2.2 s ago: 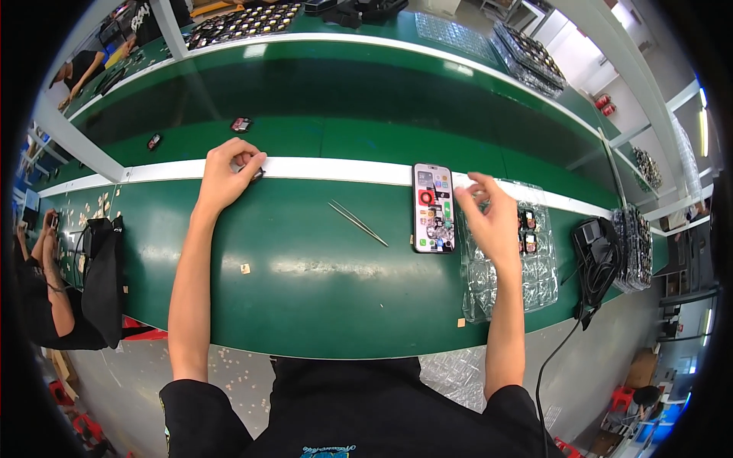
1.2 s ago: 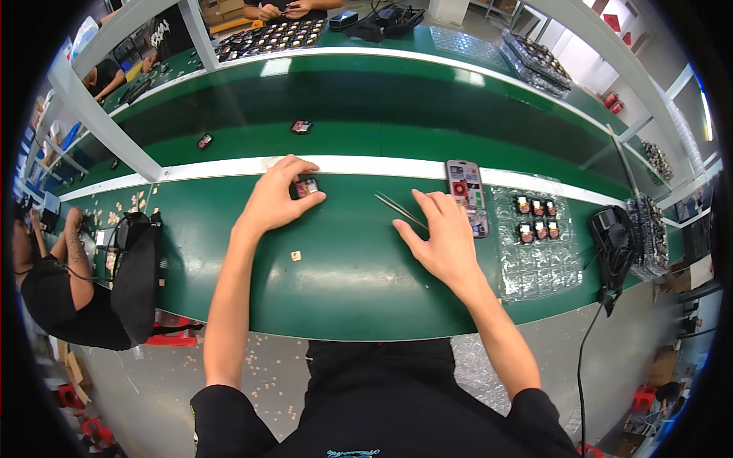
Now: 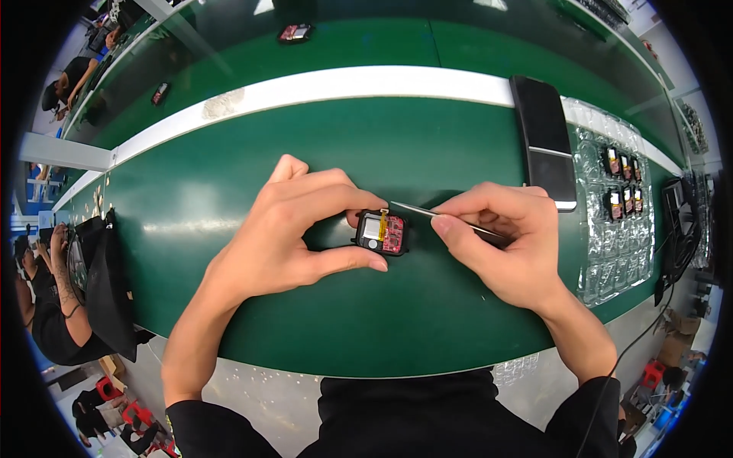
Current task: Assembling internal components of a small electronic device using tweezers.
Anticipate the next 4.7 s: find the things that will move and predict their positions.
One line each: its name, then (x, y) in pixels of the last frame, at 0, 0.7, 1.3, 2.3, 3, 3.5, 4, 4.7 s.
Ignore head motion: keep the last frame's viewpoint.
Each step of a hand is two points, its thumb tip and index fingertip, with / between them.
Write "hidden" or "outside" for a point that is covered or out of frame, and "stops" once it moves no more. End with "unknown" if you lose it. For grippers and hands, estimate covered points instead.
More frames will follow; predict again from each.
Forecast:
metal tweezers: (447, 219) (441, 233) (409, 224) (433, 239) (410, 235) (392, 225) (405, 217) (650, 170)
open black smartwatch case with red board: (381, 232) (376, 235) (373, 234) (367, 243) (368, 245) (364, 235) (401, 235) (635, 167)
open black smartwatch case with red board: hidden hidden hidden hidden hidden (392, 28) (392, 28) (416, 30)
left hand: (367, 267)/(370, 203) (363, 278)/(369, 206) (364, 275)/(365, 204) (356, 292)/(360, 210) (359, 284)/(363, 216) (345, 270)/(361, 206) (336, 236)/(360, 175) (418, 42)/(419, 18)
right hand: (440, 219)/(437, 215) (436, 232)/(430, 227) (430, 233)/(418, 214) (435, 239)/(421, 228) (434, 240)/(421, 231) (384, 260)/(391, 217) (410, 254)/(430, 215) (637, 162)/(643, 166)

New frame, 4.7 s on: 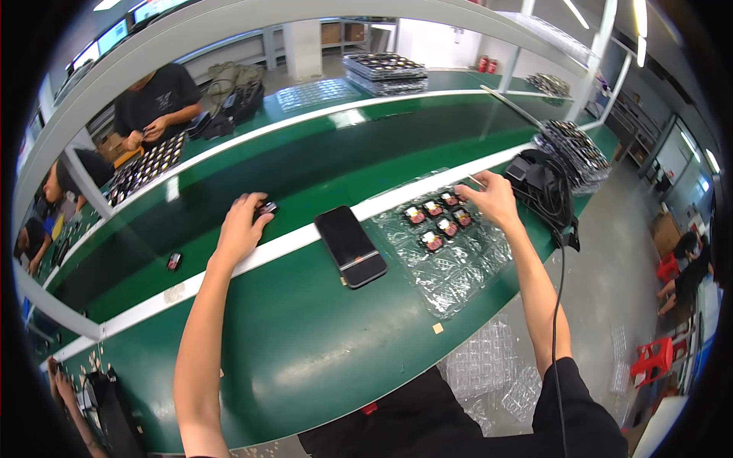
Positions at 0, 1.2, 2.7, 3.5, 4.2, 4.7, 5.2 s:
metal tweezers: (476, 182) (309, 321) (303, 321) (305, 324) stops
open black smartwatch case with red board: (267, 208) (280, 335) stops
left hand: (270, 217)/(266, 200) (277, 354)/(272, 321) (272, 359)/(266, 321) (270, 356)/(270, 322) stops
right hand: (459, 189)/(473, 184) (306, 323)/(300, 320) (303, 324)/(292, 319) (305, 327)/(294, 323) (302, 327)/(293, 324) (304, 327)/(294, 324) (306, 332)/(297, 328)

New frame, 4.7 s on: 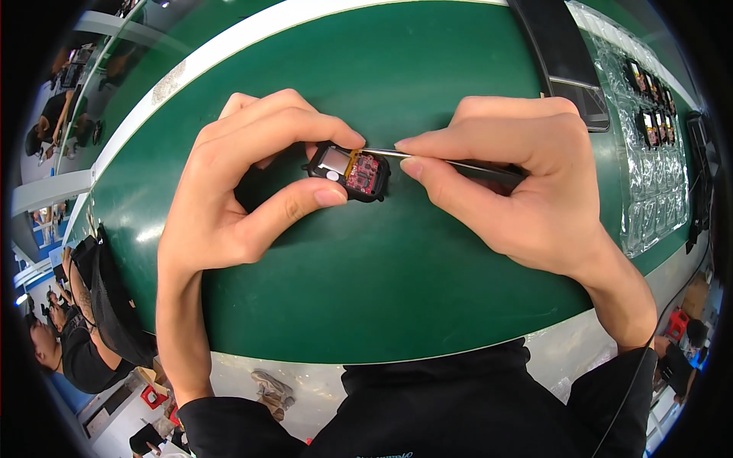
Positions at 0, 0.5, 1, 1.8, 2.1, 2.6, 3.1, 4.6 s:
metal tweezers: (441, 163) (434, 173) (440, 134) (381, 159) (379, 160) (617, 36) (653, 59) (473, 128)
open black smartwatch case with red board: (349, 172) (351, 172) (357, 164) (384, 192) (389, 188) (626, 49) (652, 60) (658, 64)
open black smartwatch case with red board: hidden outside outside outside outside outside outside (386, 158)
left hand: (340, 214)/(339, 144) (335, 213)/(348, 145) (351, 207)/(359, 135) unknown
right hand: (429, 165)/(410, 152) (431, 178)/(415, 166) (422, 154)/(422, 130) (393, 215)/(408, 160) (395, 212)/(409, 155) (615, 68)/(629, 50) (649, 62)/(654, 68) (460, 137)/(450, 115)

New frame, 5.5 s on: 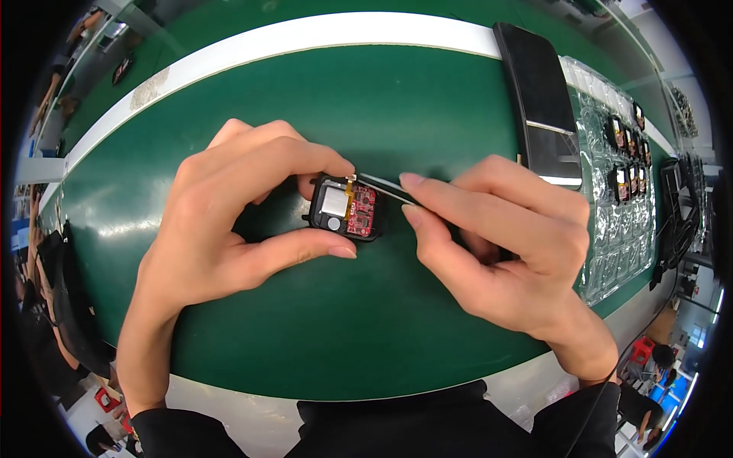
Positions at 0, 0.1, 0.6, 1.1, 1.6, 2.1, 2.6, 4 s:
metal tweezers: (403, 195) (403, 192) (394, 202) (423, 217) (431, 216) (431, 195) (427, 173) (435, 173)
open black smartwatch case with red board: (346, 208) (346, 206) (341, 214) (342, 220) (346, 216) (372, 217) (404, 201) (417, 195)
open black smartwatch case with red board: hidden hidden hidden hidden hidden (140, 47) (140, 47) (197, 12)
left hand: (337, 267)/(333, 170) (337, 268)/(332, 170) (327, 278)/(324, 172) (329, 280)/(328, 179) (331, 266)/(336, 179) (359, 251)/(376, 178) (336, 167)/(351, 119) (241, 18)/outside
right hand: (428, 209)/(411, 184) (429, 208)/(411, 179) (420, 212)/(400, 187) (422, 219)/(400, 202) (425, 212)/(407, 199) (412, 233)/(417, 182) (406, 210)/(409, 168) (411, 204)/(417, 167)

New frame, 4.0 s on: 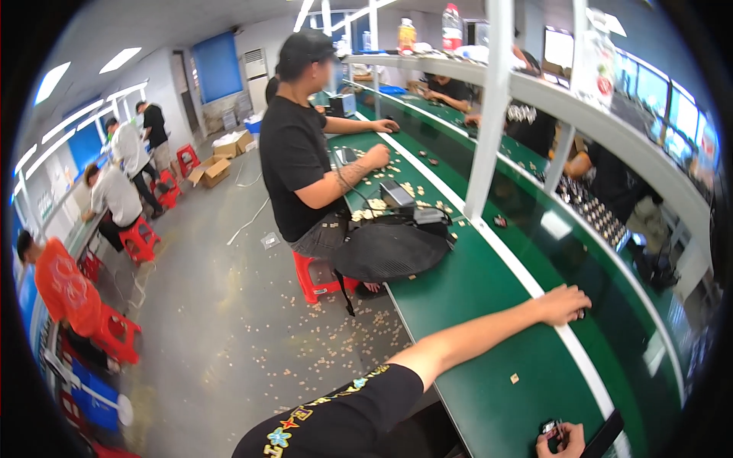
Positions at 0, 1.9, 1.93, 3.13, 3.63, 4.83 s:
metal tweezers: (559, 433) hidden hidden (577, 428) (582, 429) (557, 434)
open black smartwatch case with red board: (580, 311) (550, 382) (552, 385) (561, 408) (557, 407) (555, 410)
left hand: (572, 316)/(585, 306) (521, 379)/(541, 367) (522, 382)/(543, 369) (539, 414)/(553, 402) (537, 417)/(553, 405) (523, 424)/(549, 405)
right hand: (543, 436)/(557, 427) outside unknown

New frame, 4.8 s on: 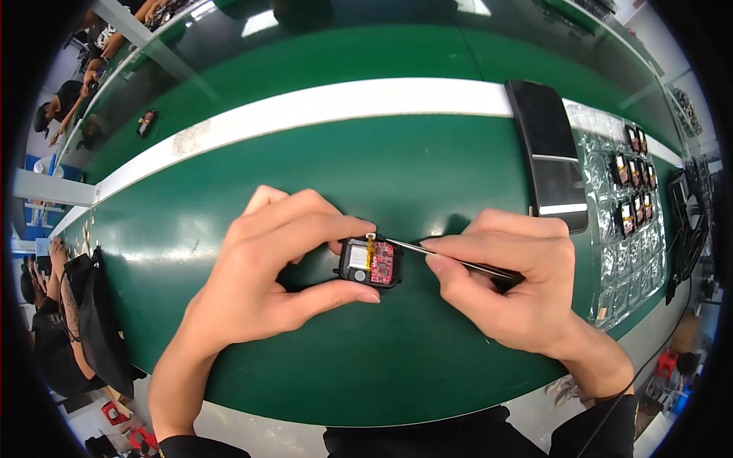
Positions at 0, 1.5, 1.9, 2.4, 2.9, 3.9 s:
metal tweezers: (449, 258) (437, 261) (437, 266) (440, 269) (445, 224) (404, 265)
open black smartwatch case with red board: (370, 262) (361, 270) (358, 274) (359, 274) (355, 272) (405, 298)
left hand: (365, 307)/(364, 234) (350, 318)/(347, 234) (353, 321)/(353, 241) (354, 316)/(350, 243) (358, 306)/(365, 235) (306, 187)/(307, 158)
right hand: (443, 259)/(436, 249) (434, 266)/(418, 251) (430, 268)/(415, 254) (431, 267)/(414, 256) (444, 240)/(434, 216) (404, 294)/(412, 249)

